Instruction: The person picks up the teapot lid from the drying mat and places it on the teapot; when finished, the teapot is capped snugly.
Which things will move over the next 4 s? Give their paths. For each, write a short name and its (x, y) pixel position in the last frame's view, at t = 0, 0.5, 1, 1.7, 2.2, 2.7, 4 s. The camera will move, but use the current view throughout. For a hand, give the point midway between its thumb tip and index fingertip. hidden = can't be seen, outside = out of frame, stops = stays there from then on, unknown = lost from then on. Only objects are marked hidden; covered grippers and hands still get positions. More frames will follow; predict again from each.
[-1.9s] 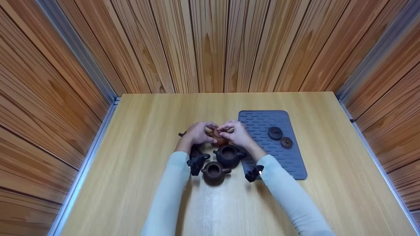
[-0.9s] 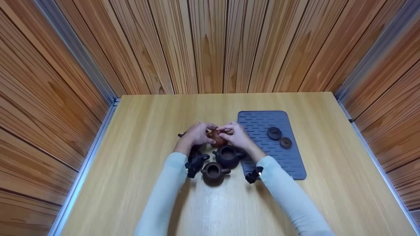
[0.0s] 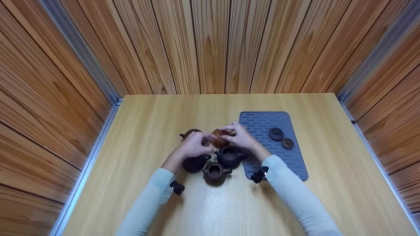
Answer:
left hand: (219, 145) (227, 153) stops
right hand: (224, 134) (226, 135) (227, 135) (242, 130) (260, 123) (275, 123) (279, 132)

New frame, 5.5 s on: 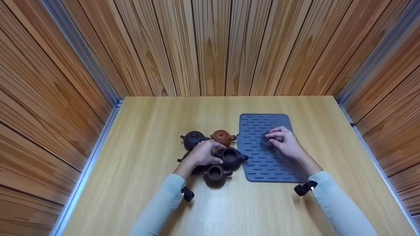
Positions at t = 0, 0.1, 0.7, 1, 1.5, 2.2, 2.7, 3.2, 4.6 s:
black round teapot lid: (268, 140) (267, 140) (256, 144) (250, 146) (240, 148) (231, 153) (229, 155) stops
right hand: (270, 139) (269, 140) (259, 145) (252, 147) (242, 148) (234, 152) stops

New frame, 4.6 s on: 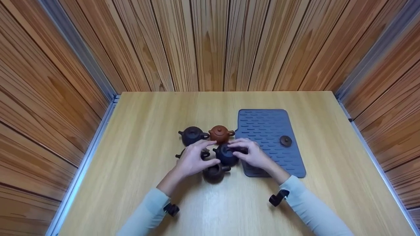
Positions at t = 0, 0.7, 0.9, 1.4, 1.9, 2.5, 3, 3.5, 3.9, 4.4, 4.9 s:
left hand: (221, 151) (215, 167) (214, 169) stops
right hand: (233, 150) (233, 151) (233, 151) (233, 151) (240, 147) (265, 141) (277, 139) (284, 138) (287, 140) stops

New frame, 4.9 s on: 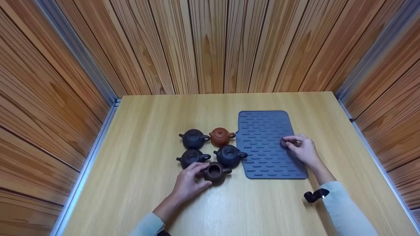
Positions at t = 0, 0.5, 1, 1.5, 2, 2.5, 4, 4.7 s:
small dark brown teapot lid: (285, 142) (277, 142) (262, 146) (245, 152) (227, 159) (216, 165) (214, 170) (214, 171)
left hand: (213, 173) (214, 173) (213, 173) (213, 173) (213, 173) (213, 173) (213, 173) (207, 164)
right hand: (288, 141) (279, 142) (263, 146) (246, 153) (229, 160) (218, 165) (216, 170) (229, 161)

